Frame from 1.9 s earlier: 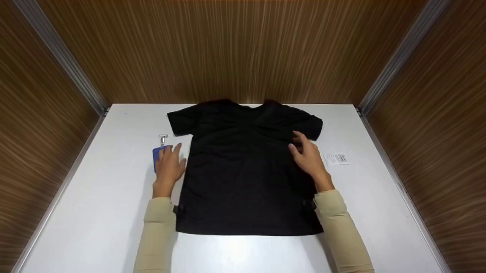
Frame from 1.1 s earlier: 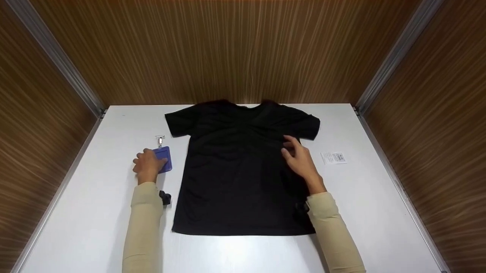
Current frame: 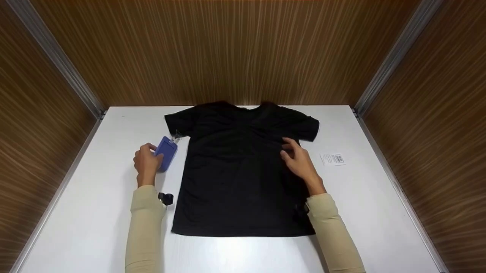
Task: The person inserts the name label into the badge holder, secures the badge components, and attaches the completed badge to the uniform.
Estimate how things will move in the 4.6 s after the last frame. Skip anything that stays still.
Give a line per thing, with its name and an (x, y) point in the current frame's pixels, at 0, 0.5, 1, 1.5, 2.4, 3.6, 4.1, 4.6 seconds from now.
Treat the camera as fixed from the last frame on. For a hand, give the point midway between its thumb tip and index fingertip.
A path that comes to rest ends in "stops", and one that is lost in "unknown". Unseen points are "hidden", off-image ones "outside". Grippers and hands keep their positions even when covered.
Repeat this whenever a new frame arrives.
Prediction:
blue badge holder: (165, 154) (172, 146) (193, 144) (210, 146) (232, 152) (238, 158) stops
metal badge clip with clear strap: (176, 137) (187, 128) (212, 129) (231, 133) (256, 153) (259, 161) stops
left hand: (163, 151) (171, 143) (192, 143) (209, 146) (228, 152) (234, 157) stops
right hand: (286, 143) (283, 145) (277, 148) (273, 149) (272, 149) (264, 160) (263, 164) (262, 164)

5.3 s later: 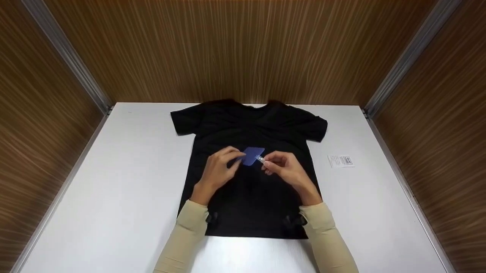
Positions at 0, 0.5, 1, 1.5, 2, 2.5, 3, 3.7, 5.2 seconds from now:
blue badge holder: (252, 156) (249, 158) (252, 162) (252, 164) (252, 171) (252, 173) (251, 174) (252, 173) (257, 175)
metal badge clip with clear strap: (262, 160) (259, 164) (259, 166) (258, 167) (256, 165) stops
left hand: (247, 156) (257, 156) (260, 159) stops
right hand: (267, 161) (264, 164) (261, 165) (258, 166) (259, 168) (259, 168) (258, 170) (256, 166) (258, 165)

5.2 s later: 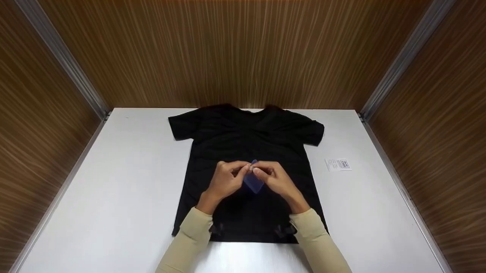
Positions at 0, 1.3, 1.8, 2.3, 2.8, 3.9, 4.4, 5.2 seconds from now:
blue badge holder: (254, 179) (248, 173) (248, 172) (250, 172) (250, 172) (250, 173) (245, 169) (244, 167)
metal badge clip with clear strap: (251, 168) (251, 167) (253, 167) (254, 168) (255, 167) (256, 169) (259, 167) (264, 165)
right hand: (256, 170) (255, 166) (258, 166) (258, 167) (261, 166) (260, 167) (263, 166) (268, 164)

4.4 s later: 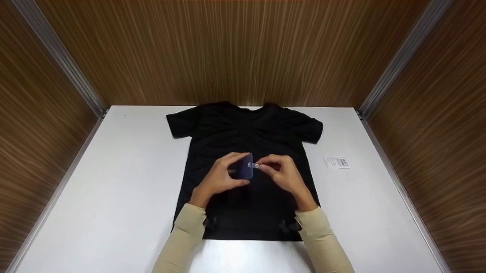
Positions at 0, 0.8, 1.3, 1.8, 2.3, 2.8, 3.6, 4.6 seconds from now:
metal badge clip with clear strap: (257, 165) (263, 163) (262, 163) (263, 164) (263, 163) (269, 163) (277, 155) (280, 155)
right hand: (262, 164) (267, 162) (268, 162) (269, 162) (270, 162) (277, 161) (284, 152) (286, 152)

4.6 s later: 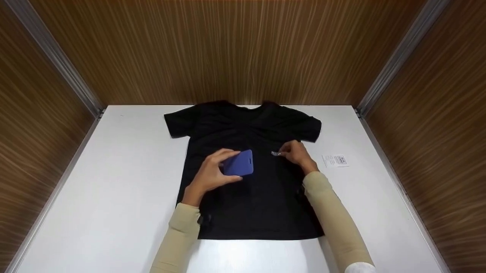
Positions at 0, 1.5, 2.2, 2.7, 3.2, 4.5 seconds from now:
right hand: (285, 151) (278, 148) (272, 153) (269, 152) (265, 154) (260, 158)

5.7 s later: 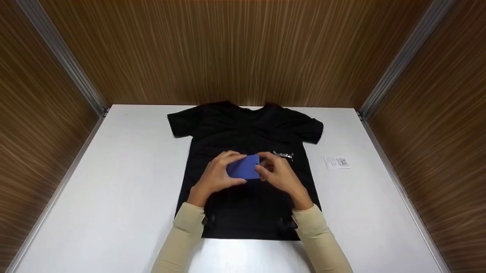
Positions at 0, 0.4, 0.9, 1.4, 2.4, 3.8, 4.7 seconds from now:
left hand: (251, 167) (250, 167) (252, 168) (252, 168) (253, 168) (245, 158) (245, 159)

